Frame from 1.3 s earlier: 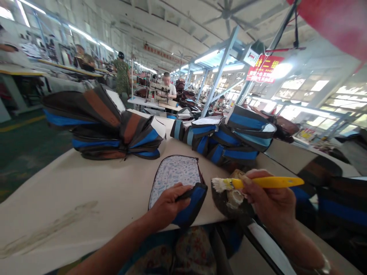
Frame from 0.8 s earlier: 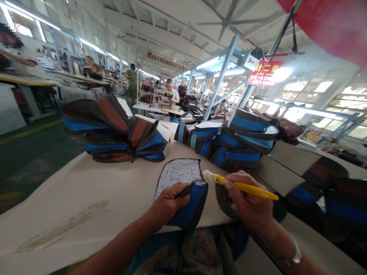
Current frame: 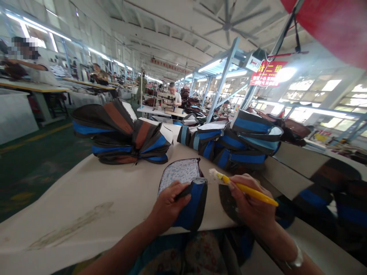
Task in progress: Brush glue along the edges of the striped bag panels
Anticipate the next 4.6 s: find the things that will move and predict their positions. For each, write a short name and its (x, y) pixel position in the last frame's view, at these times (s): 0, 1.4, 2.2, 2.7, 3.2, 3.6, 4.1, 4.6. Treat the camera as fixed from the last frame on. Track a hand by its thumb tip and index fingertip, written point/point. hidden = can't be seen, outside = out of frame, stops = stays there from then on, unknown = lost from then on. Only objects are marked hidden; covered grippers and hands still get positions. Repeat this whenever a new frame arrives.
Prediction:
yellow-handled glue brush: (242, 187) (247, 206) (189, 208) (196, 176) (191, 180) (238, 177) (266, 205) (246, 211)
striped bag panel with patterned lining: (183, 191) (182, 196) (187, 198) (182, 203) (181, 204) (185, 191) (163, 196) (160, 194)
left hand: (191, 195)/(196, 189) (194, 207)/(199, 198) (172, 190)/(165, 180) (169, 186)/(170, 186) (166, 188)/(168, 188) (160, 169)/(160, 168) (141, 195)/(145, 189) (173, 219)/(178, 207)
right hand: (231, 185)/(230, 182) (233, 201)/(232, 206) (196, 195)/(193, 202) (191, 173)/(189, 173) (180, 179)/(177, 179) (227, 173)/(228, 170) (264, 200)/(263, 201) (232, 208)/(233, 204)

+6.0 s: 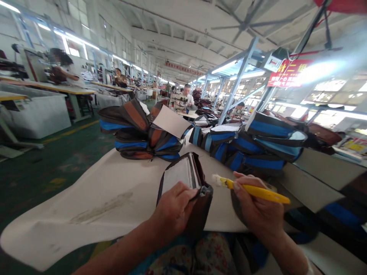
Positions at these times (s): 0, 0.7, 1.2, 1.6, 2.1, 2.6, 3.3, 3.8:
yellow-handled glue brush: (249, 189) (241, 196) (248, 216) (206, 221) (207, 202) (224, 166) (250, 166) (208, 179)
striped bag panel with patterned lining: (185, 191) (190, 192) (195, 201) (189, 200) (191, 199) (188, 202) (185, 195) (181, 198)
left hand: (195, 201)/(201, 195) (212, 222)/(212, 221) (187, 189)/(194, 185) (171, 179)/(177, 178) (179, 183)/(183, 180) (179, 187)/(183, 183) (167, 176)/(169, 172) (163, 180)/(163, 176)
right hand: (237, 188)/(236, 186) (227, 196)/(230, 204) (251, 197)/(248, 208) (210, 208)/(211, 215) (213, 188)/(213, 193) (215, 160)/(215, 166) (241, 159)/(240, 162) (209, 172)/(209, 181)

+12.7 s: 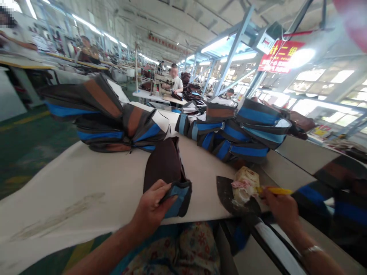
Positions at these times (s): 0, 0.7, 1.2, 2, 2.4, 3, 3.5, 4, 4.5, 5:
yellow-handled glue brush: hidden (231, 208) (229, 214) (238, 191) (208, 192) (220, 172) (200, 166) (197, 149) (186, 159) (291, 182)
striped bag panel with dark lining: (167, 177) (165, 189) (165, 194) (159, 195) (158, 192) (167, 189) (162, 189) (164, 191) (162, 193) (184, 190)
left hand: (175, 197)/(176, 198) (181, 204)/(184, 205) (179, 199)/(176, 199) (183, 218)/(182, 218) (180, 217)/(183, 212) (137, 165)/(134, 164) (152, 183)/(149, 168) (157, 179)/(164, 170) (157, 179)/(163, 170) (176, 150)/(178, 148)

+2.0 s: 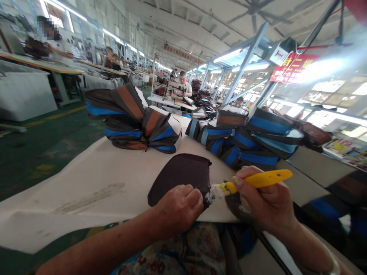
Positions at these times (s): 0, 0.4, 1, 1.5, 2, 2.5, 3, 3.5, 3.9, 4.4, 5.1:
yellow-handled glue brush: (251, 182) (226, 181) (235, 168) (217, 163) (216, 148) (205, 156) (298, 179) (280, 200) (253, 188) (240, 178) (234, 197)
striped bag panel with dark lining: (181, 183) (181, 181) (184, 182) (180, 181) (184, 182) (182, 184) (198, 185) (189, 180) (191, 179) (189, 186) (186, 186)
left hand: (202, 204)/(200, 204) (199, 203)/(200, 200) (160, 159)/(157, 158) (172, 175)/(169, 162) (178, 172)/(184, 164) (178, 171)/(183, 165) (192, 149)/(193, 148) (184, 210)/(181, 181) (197, 196)/(202, 191) (194, 191)/(195, 197) (190, 187)/(190, 186)
right hand: (232, 180)/(231, 185) (223, 177)/(224, 185) (233, 162)/(232, 167) (214, 156)/(216, 161) (207, 143)/(209, 151) (203, 148)/(203, 155) (295, 169)/(292, 175) (274, 192)/(274, 194) (244, 179)/(245, 183) (224, 172)/(224, 176) (224, 190)/(222, 188)

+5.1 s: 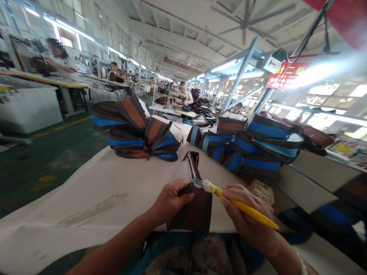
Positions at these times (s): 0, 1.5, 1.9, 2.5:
yellow-handled glue brush: (239, 204) (257, 179) (221, 189) (211, 172)
striped bag panel with dark lining: (191, 195) (189, 193) (177, 194) (182, 197)
left hand: (194, 195)/(194, 194) (179, 187)/(183, 184) (162, 203)/(158, 190) (176, 185)/(179, 178)
right hand: (228, 197)/(226, 195) (246, 174)/(243, 179) (220, 183)/(221, 187) (205, 163)/(207, 170)

